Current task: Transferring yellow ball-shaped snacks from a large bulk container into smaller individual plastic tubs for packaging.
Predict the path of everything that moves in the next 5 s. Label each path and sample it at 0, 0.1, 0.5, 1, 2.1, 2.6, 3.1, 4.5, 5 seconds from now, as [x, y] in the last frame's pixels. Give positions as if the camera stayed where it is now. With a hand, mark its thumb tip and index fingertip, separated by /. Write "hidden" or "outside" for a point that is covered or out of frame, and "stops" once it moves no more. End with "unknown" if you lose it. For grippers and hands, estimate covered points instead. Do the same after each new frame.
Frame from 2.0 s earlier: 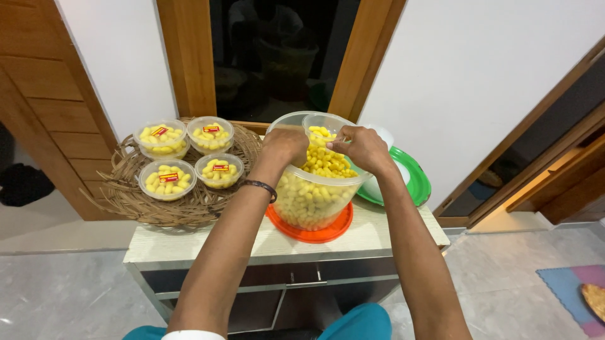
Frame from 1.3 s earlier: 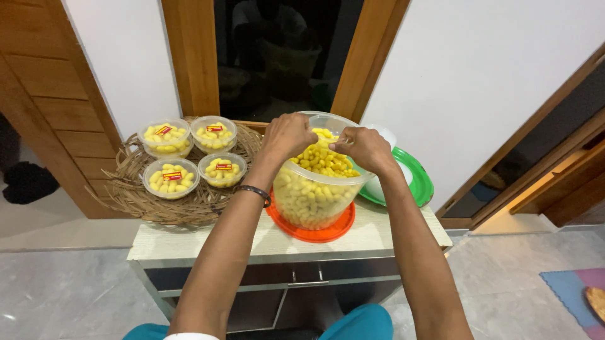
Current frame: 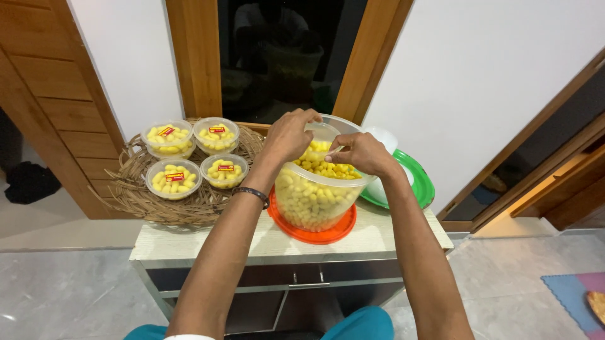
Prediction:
small clear plastic tub of yellow snacks: [320, 143] [322, 141] [331, 129] [328, 134] [326, 137] [326, 137] [320, 148] [308, 138] [300, 156]
left hand: [310, 135]/[318, 123] [310, 134]/[316, 122] [315, 138]/[305, 143] [315, 171]/[303, 162] [315, 162]/[308, 158] [320, 156]/[316, 159] [320, 140]/[316, 140] [299, 123]/[301, 124] [294, 138]/[295, 143]
right hand: [328, 160]/[328, 155] [328, 157]/[332, 154] [335, 146]/[341, 145] [335, 150]/[338, 148] [334, 149]/[338, 150] [332, 150]/[339, 150] [329, 154]/[334, 154] [348, 151]/[347, 117] [332, 174]/[326, 164]

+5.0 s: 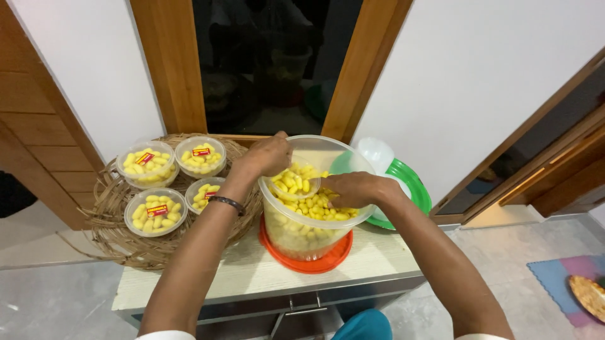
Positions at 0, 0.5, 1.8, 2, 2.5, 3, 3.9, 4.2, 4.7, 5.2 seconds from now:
right hand: [327, 205]/[321, 189] [329, 193]/[313, 180] [312, 174]/[305, 173] [326, 164]/[320, 159] [320, 192]/[316, 189] [323, 182]/[319, 180] [312, 172]/[319, 176] [311, 160]/[311, 162] [325, 179]/[320, 178] [326, 189]/[320, 189]

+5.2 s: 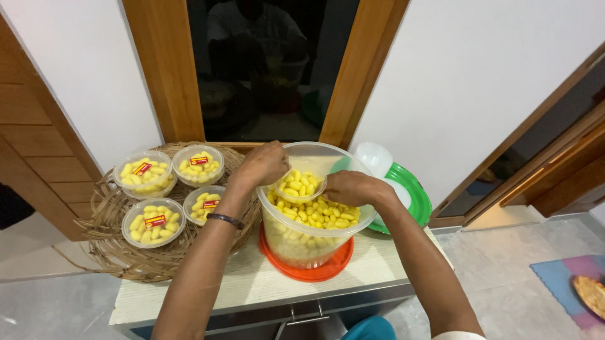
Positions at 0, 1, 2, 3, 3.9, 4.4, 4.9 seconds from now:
right hand: [326, 196]/[320, 197] [318, 173]/[307, 166] [333, 183]/[325, 182] [329, 193]/[329, 195] [329, 189]/[326, 188] [322, 173]/[306, 169] [333, 168]/[326, 167]

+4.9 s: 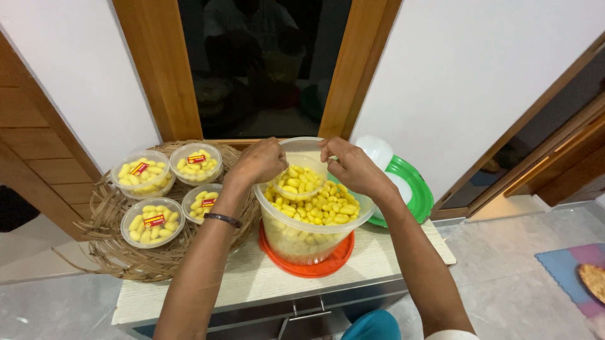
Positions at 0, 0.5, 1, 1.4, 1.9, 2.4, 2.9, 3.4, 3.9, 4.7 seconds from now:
small clear plastic tub of yellow snacks: [300, 178] [298, 176] [298, 174] [313, 165] [314, 168] [314, 170] stops
left hand: [281, 165]/[278, 171] [281, 164]/[275, 173] [295, 156]/[287, 161] [290, 142]/[286, 141] [289, 217]/[287, 207] [280, 209]/[285, 208] [286, 203]/[282, 208] [293, 177]/[297, 178] [296, 166]/[303, 155] [302, 164]/[312, 156]
right hand: [332, 163]/[324, 162] [328, 172]/[319, 168] [318, 191]/[318, 182] [326, 185]/[330, 174] [325, 189]/[332, 180] stops

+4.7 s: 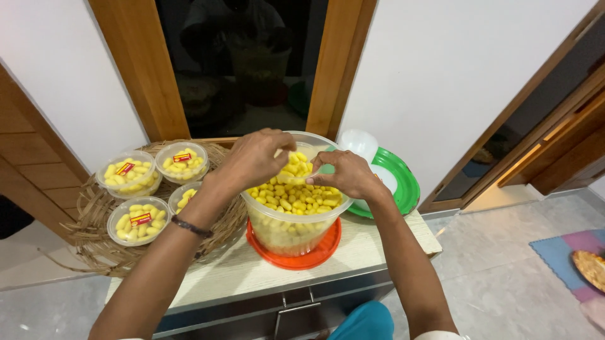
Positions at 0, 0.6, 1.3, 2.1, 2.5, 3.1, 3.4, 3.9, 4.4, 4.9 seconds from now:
left hand: [284, 156]/[293, 148] [306, 207]/[289, 216] [306, 212]/[285, 213] [299, 174]/[291, 170] [294, 168]/[293, 166] [304, 210]/[276, 223] [299, 211]/[274, 218] [293, 212]/[266, 217] [291, 160]/[278, 174] [297, 153]/[288, 159]

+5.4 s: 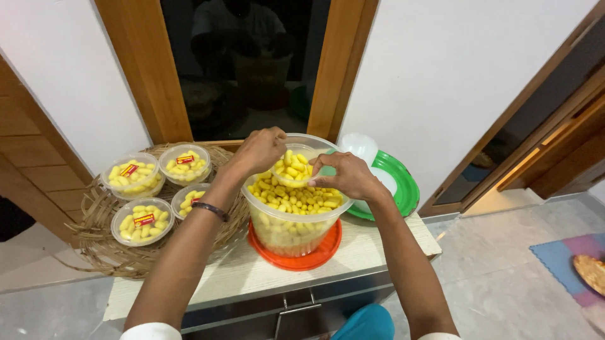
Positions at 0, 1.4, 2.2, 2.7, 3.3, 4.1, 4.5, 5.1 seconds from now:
small clear plastic tub of yellow snacks: [294, 166] [291, 164] [293, 163] [292, 165] [294, 162] [293, 145] [290, 152] [289, 153]
left hand: [283, 146]/[285, 140] [277, 150]/[294, 143] [279, 149]/[293, 143] [280, 151]/[292, 148] [279, 151]/[291, 145] [272, 141]/[275, 137] [269, 146]/[281, 130] [268, 149]/[282, 133]
right hand: [308, 184]/[309, 175] [321, 208]/[327, 196] [321, 181]/[319, 178] [329, 141]/[326, 135] [326, 137]/[317, 131] [302, 199]/[300, 188] [305, 201]/[299, 190] [295, 194]/[300, 192]

